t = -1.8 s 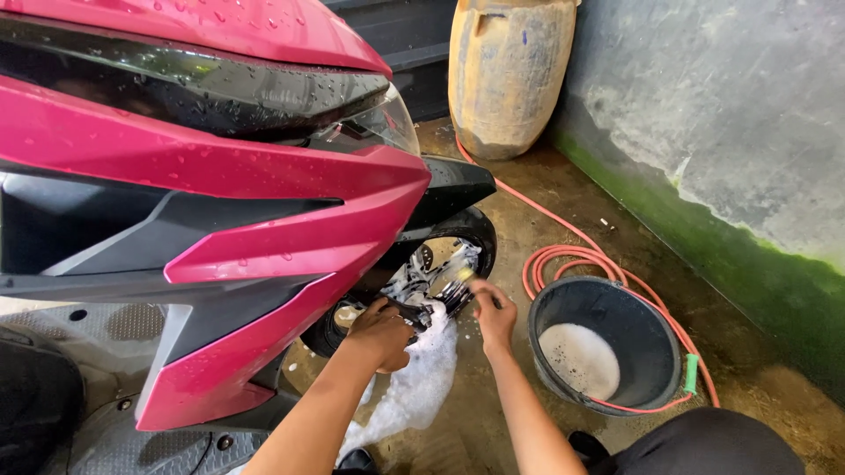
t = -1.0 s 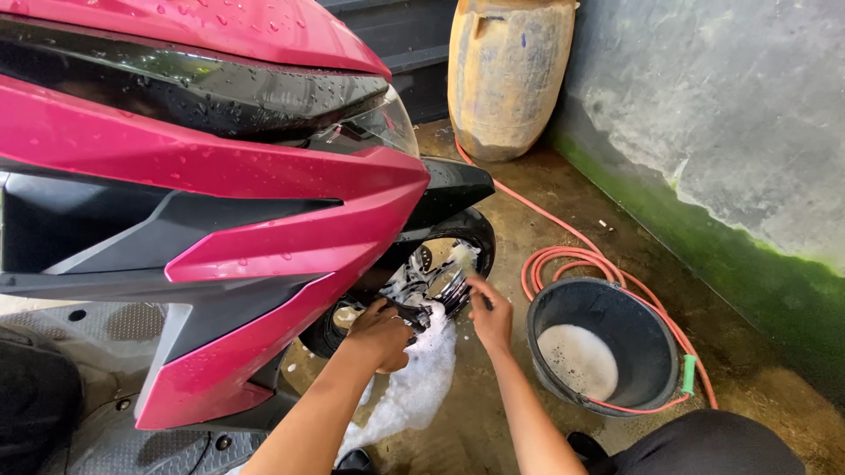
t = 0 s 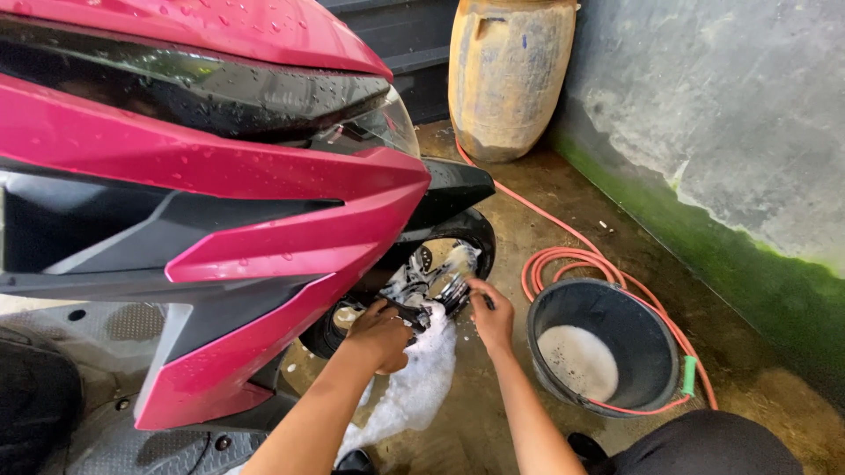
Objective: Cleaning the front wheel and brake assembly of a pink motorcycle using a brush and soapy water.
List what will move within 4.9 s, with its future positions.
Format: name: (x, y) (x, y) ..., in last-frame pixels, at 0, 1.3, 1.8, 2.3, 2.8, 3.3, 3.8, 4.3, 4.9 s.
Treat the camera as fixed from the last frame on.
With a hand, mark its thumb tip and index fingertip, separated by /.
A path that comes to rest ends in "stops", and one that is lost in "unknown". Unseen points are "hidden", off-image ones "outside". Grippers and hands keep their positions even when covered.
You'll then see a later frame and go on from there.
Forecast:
small paintbrush with black handle: (471, 278) (467, 282) (459, 291) (447, 300) (450, 295) (453, 296) (451, 295) (451, 298) (467, 279)
right hand: (472, 294)/(468, 282) (471, 297)/(465, 288) (466, 304)/(460, 295) (453, 309)/(447, 302) (456, 304)/(453, 300) (469, 304)/(464, 298) (462, 303)/(460, 297) (460, 305)/(455, 299) (469, 299)/(461, 287)

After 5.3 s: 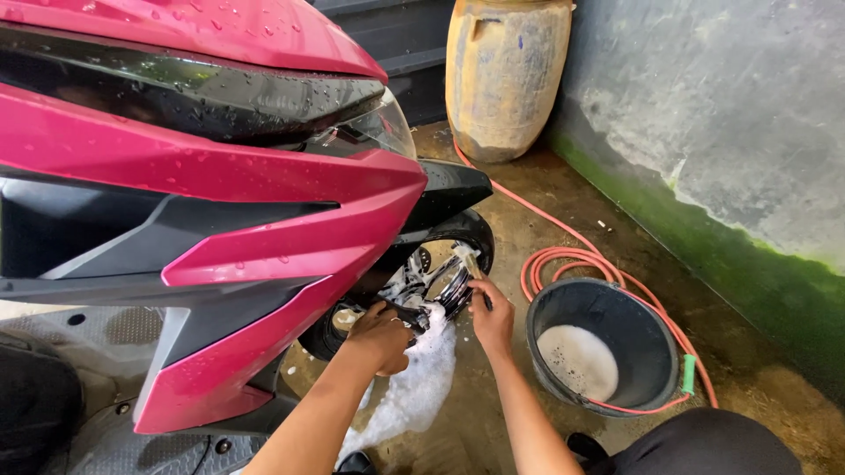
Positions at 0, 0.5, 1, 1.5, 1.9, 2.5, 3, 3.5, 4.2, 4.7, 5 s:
small paintbrush with black handle: (475, 273) (471, 277) (457, 286) (447, 297) (452, 291) (445, 295) stops
right hand: (477, 296)/(468, 287) (477, 297)/(466, 288) (465, 306)/(453, 296) (455, 307)/(449, 301) (460, 303)/(456, 298) (450, 306)/(444, 299) stops

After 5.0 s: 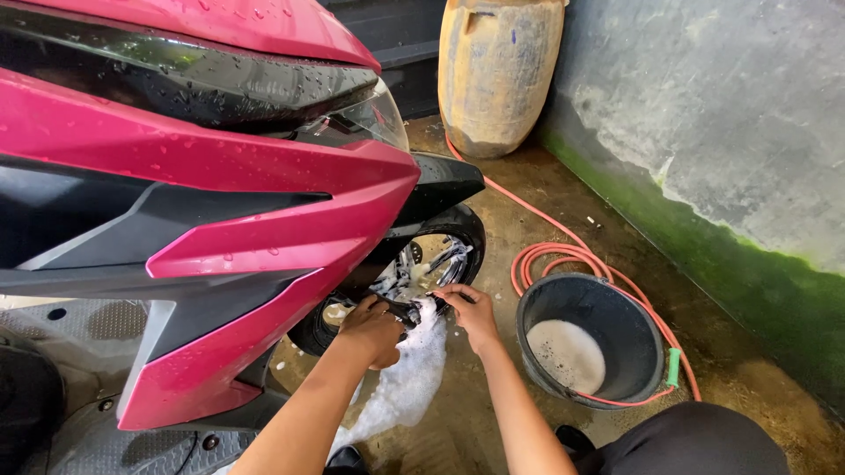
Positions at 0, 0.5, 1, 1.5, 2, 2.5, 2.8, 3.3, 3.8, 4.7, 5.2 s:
small paintbrush with black handle: (438, 289) (440, 289) (441, 288) (440, 287) (460, 272) (456, 273) (447, 281) (447, 282) (446, 282) (439, 288) (440, 286)
right hand: (446, 299)/(442, 292) (448, 297)/(445, 292) (446, 298)/(440, 292) (450, 295)/(445, 290) (461, 290)/(448, 281) (459, 294)/(448, 283) (451, 296)/(443, 286) (453, 294)/(445, 287) (449, 297)/(443, 289) stops

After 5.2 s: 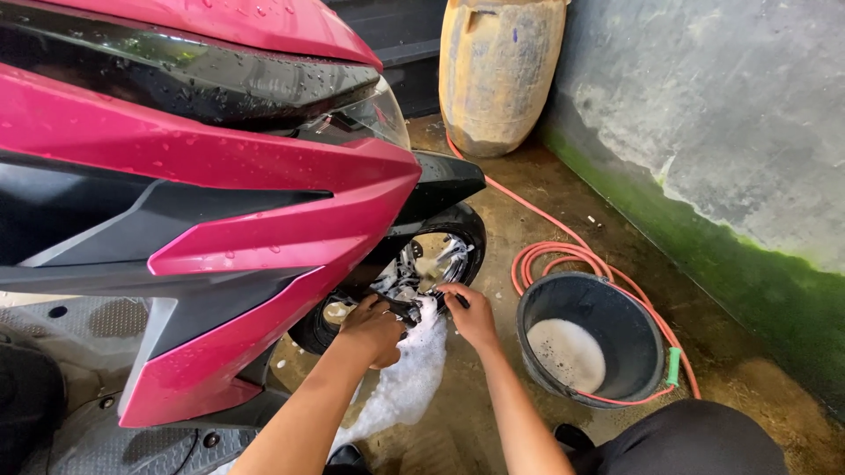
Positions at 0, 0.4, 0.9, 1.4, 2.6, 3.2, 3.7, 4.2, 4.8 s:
small paintbrush with black handle: (441, 285) (445, 284) (448, 283) (458, 278) (448, 289) (452, 278) (475, 286) (519, 321) (521, 325)
left hand: (393, 351)/(396, 334) (394, 351)/(397, 335) (393, 351)/(396, 335) (393, 351)/(395, 335) (396, 352)/(399, 334) (396, 349)/(400, 332) (418, 345)/(425, 299) (454, 342)/(457, 301) (446, 326)/(462, 278)
right hand: (446, 296)/(437, 287) (452, 294)/(441, 283) (455, 296)/(448, 289) (467, 293)/(461, 288) (451, 301)/(445, 293) (457, 296)/(449, 286) (481, 292)/(477, 287) (515, 323)/(510, 320) (521, 322)/(519, 318)

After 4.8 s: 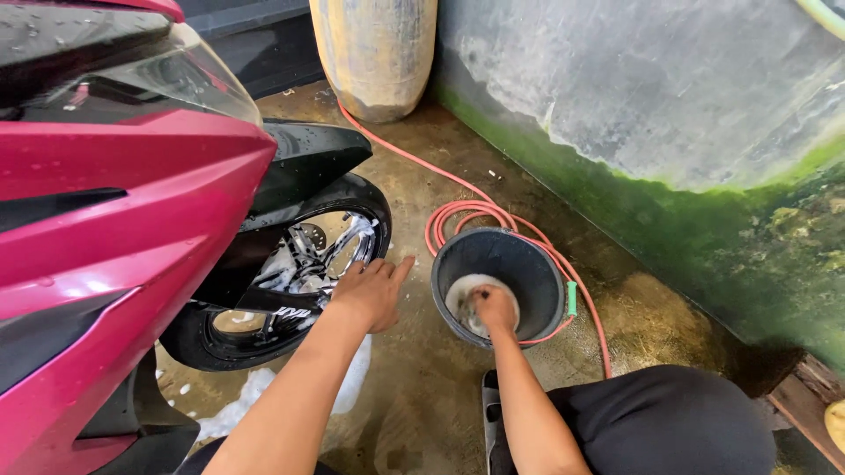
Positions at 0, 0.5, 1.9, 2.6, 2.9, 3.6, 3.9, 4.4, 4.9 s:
small paintbrush with black handle: (475, 298) (503, 269) (501, 271) (499, 271) (500, 271) (458, 231) (424, 221) (398, 230) (387, 232)
left hand: (392, 310)/(404, 257) (400, 301)/(410, 252) (393, 301)/(396, 273) (390, 301)/(389, 285) (388, 301)/(390, 285) (383, 298)/(384, 280) (363, 314)/(365, 293) (336, 334)/(342, 310) (300, 319)/(307, 309)
right hand: (475, 295)/(473, 292) (505, 278)/(503, 271) (504, 277)/(502, 269) (502, 278)/(499, 272) (502, 280)/(500, 273) (476, 243)/(475, 237) (431, 237)/(427, 227) (404, 252)/(396, 238) (395, 248)/(386, 237)

